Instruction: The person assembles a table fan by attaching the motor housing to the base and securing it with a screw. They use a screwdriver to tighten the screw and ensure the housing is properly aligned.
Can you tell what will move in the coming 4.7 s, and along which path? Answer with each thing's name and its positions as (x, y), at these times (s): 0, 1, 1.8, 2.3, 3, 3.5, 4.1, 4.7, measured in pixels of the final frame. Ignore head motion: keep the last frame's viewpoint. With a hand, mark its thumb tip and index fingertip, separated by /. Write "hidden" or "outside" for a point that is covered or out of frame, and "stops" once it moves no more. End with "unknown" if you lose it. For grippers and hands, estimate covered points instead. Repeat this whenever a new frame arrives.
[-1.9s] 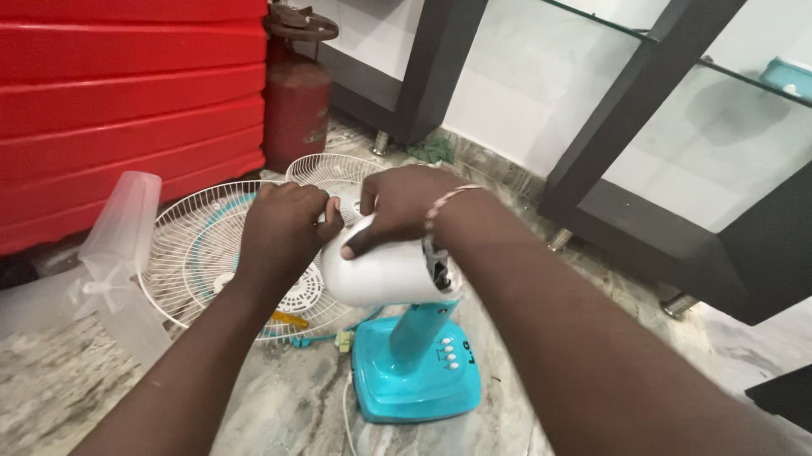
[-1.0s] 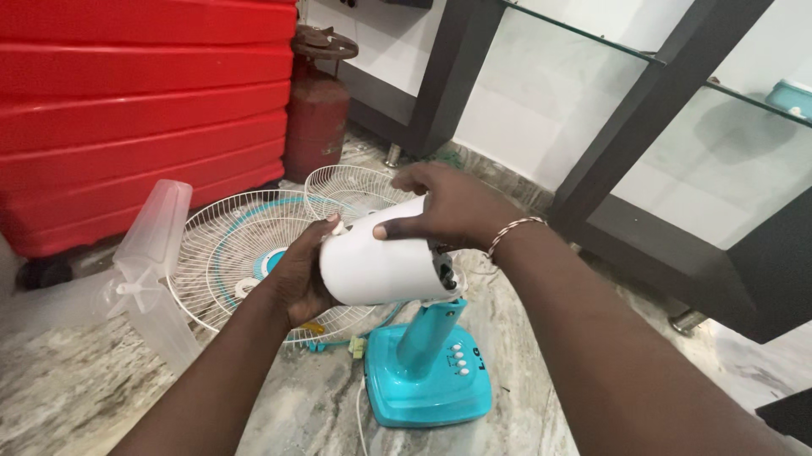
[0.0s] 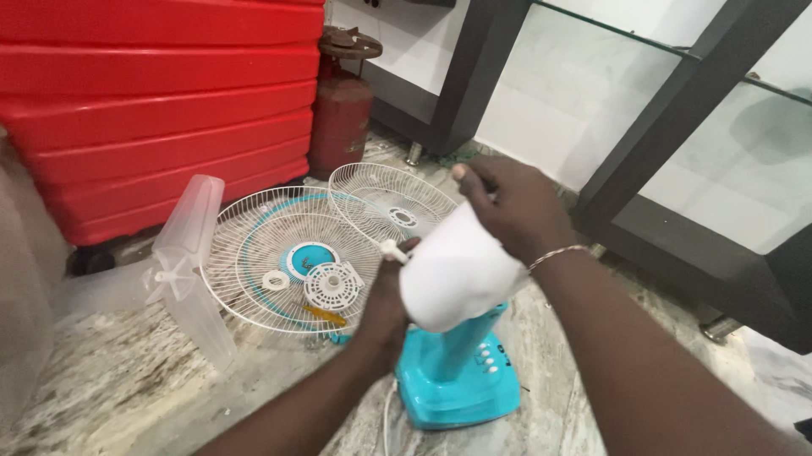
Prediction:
teal table fan body with white motor housing: (462, 285) (517, 298) (532, 305) (529, 305) (482, 297) (467, 300) (416, 286) (427, 343)
left hand: (390, 252)/(420, 246) (505, 315)/(462, 268) (537, 349)/(479, 273) (538, 359)/(478, 280) (454, 253)/(457, 240) (435, 233)/(438, 231) (396, 207)/(390, 209) (384, 215)/(385, 217)
right hand: (458, 173)/(464, 173) (538, 205)/(526, 212) (577, 187)/(604, 176) (543, 199)/(557, 209) (472, 259)/(472, 247) (444, 238)/(460, 235) (402, 216)/(418, 205) (375, 213)/(390, 198)

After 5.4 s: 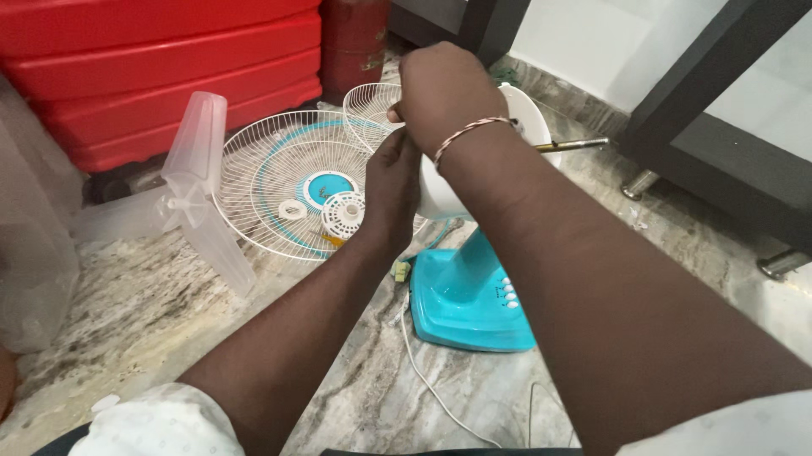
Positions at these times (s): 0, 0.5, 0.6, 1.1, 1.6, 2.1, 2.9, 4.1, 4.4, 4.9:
teal table fan body with white motor housing: (441, 203) (437, 205) (436, 206) (440, 202) (444, 204) (439, 203) (439, 206) (429, 205) (511, 155) (510, 153)
left hand: (413, 135)/(428, 133) (412, 135)/(423, 124) (415, 137)/(425, 128) (419, 138)/(426, 131) (419, 136)/(427, 131) (414, 139)/(425, 132) (416, 139)/(424, 134) (408, 141)/(420, 144) (422, 144)/(427, 144) (409, 138)/(400, 142)
right hand: (392, 111)/(412, 88) (391, 130)/(413, 102) (406, 113)/(412, 100) (404, 126)/(403, 108) (405, 124)/(402, 107) (396, 125)/(406, 99) (407, 122)/(399, 118) (385, 126)/(405, 97) (406, 112)/(402, 106) (388, 134)/(394, 112)

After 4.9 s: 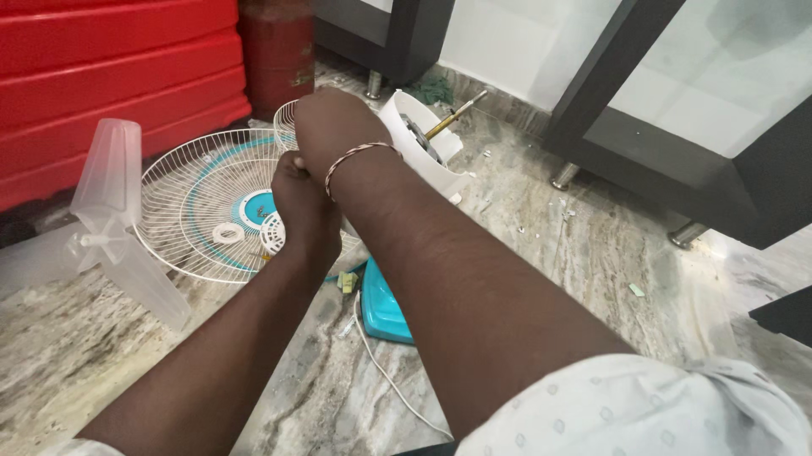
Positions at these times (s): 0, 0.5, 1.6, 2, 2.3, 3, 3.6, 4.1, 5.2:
teal table fan body with white motor housing: (425, 162) (368, 224) (360, 226) (430, 166) (370, 226) (361, 226) (363, 229) (367, 220) (355, 216)
left hand: (327, 155)/(319, 159) (336, 169)/(345, 161) (338, 174)/(346, 173) (343, 167)/(348, 170) (345, 178)/(348, 169) (333, 167)/(344, 168) (337, 166)/(346, 181) (334, 165)/(350, 165) (324, 143)/(314, 144)
right hand: (303, 153)/(308, 131) (316, 166)/(300, 154) (328, 165)/(333, 146) (332, 162)/(330, 157) (316, 177)/(318, 152) (325, 158)/(325, 152) (317, 160)/(326, 144) (332, 158)/(318, 154) (305, 140)/(305, 140)

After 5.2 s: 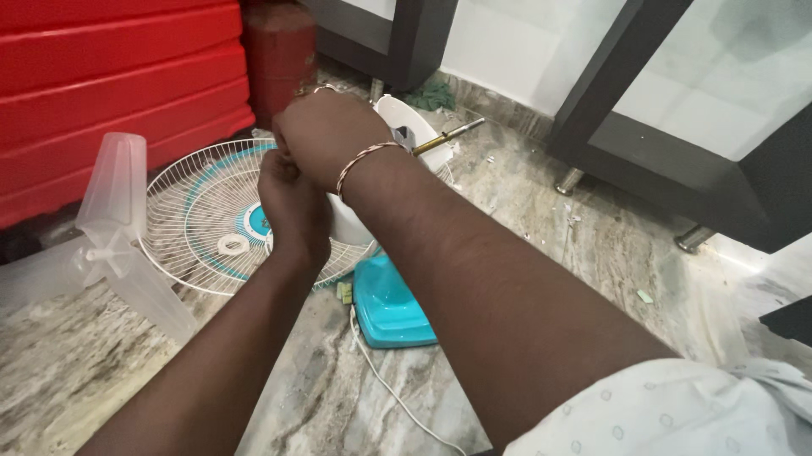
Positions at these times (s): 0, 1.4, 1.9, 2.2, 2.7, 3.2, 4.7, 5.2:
teal table fan body with white motor housing: (353, 227) (350, 224) (352, 215) (350, 210) (363, 206) (347, 207) (344, 205) (372, 210)
left hand: (320, 154)/(310, 155) (309, 147)/(297, 148) (303, 143)/(301, 140) (307, 147)/(305, 141) (299, 152)/(297, 136) (294, 165)/(292, 143) (281, 164)/(289, 136) (314, 149)/(302, 150)
right hand: (300, 152)/(300, 151) (292, 149)/(298, 131) (289, 152)/(312, 139) (282, 161)/(320, 145) (309, 189)/(326, 157) (301, 172)/(323, 151) (296, 172)/(326, 151) (331, 187)/(339, 162)

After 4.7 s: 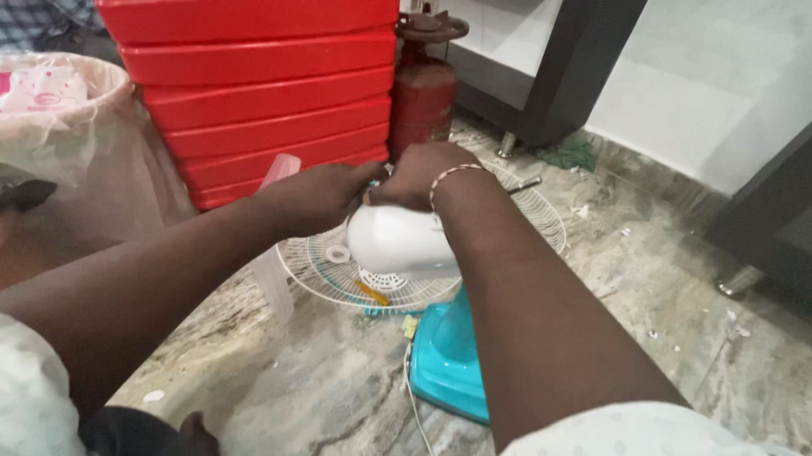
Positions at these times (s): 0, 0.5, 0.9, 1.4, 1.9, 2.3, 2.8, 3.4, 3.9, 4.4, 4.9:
teal table fan body with white motor housing: (412, 243) (436, 254) (436, 247) (436, 251) (445, 248) (445, 247) (453, 254) (452, 246) (444, 250) stops
left hand: (366, 197)/(382, 174) (396, 188)/(389, 188) (393, 174)/(383, 186) (398, 177)/(387, 196) (409, 171)/(396, 192) (409, 188)/(416, 180) (406, 183)/(419, 175) (415, 165)/(412, 164) (403, 169)/(409, 172) (409, 166)/(405, 180) (412, 162)/(390, 180)
right hand: (371, 205)/(409, 192) (397, 224)/(417, 203) (410, 188)/(424, 191) (406, 217)/(419, 192) (407, 224)/(429, 162) (432, 215)/(440, 182) (426, 193)/(451, 199) (421, 185)/(445, 189) (414, 191)/(435, 193) stops

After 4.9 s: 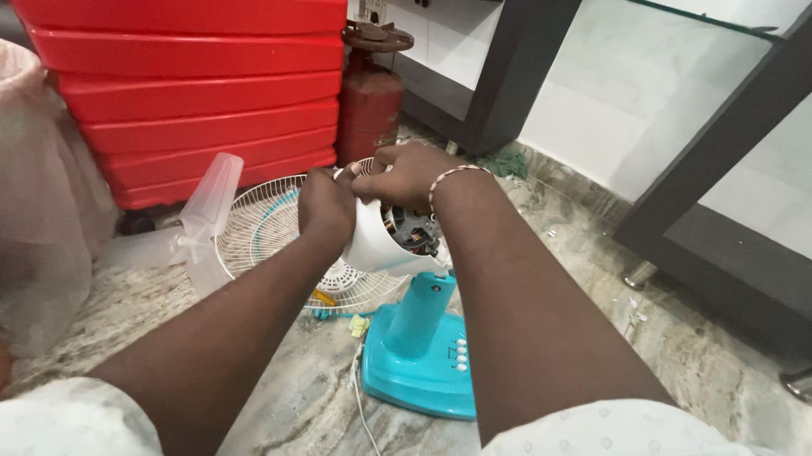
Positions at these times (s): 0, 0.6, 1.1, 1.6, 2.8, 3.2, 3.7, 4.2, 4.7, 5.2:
teal table fan body with white motor housing: (387, 247) (380, 248) (370, 254) (367, 248) (382, 255) (391, 253) (385, 255) (393, 262) (393, 265) (407, 267)
left hand: (357, 165)/(336, 182) (352, 176)/(341, 181) (353, 190)/(358, 190) (348, 199)/(359, 189) (359, 204)/(377, 202) (362, 208)/(373, 202) (363, 202)/(382, 199) (362, 200)/(378, 195) (361, 204)/(377, 196) (366, 207)/(379, 209)
right hand: (358, 193)/(378, 192) (352, 184)/(377, 170) (353, 180)/(371, 168) (352, 183)/(364, 176) (318, 110)/(329, 85) (361, 204)/(369, 194) (343, 143)/(344, 129) (370, 191)/(364, 187) (368, 190)/(370, 188) (360, 213)/(349, 203)

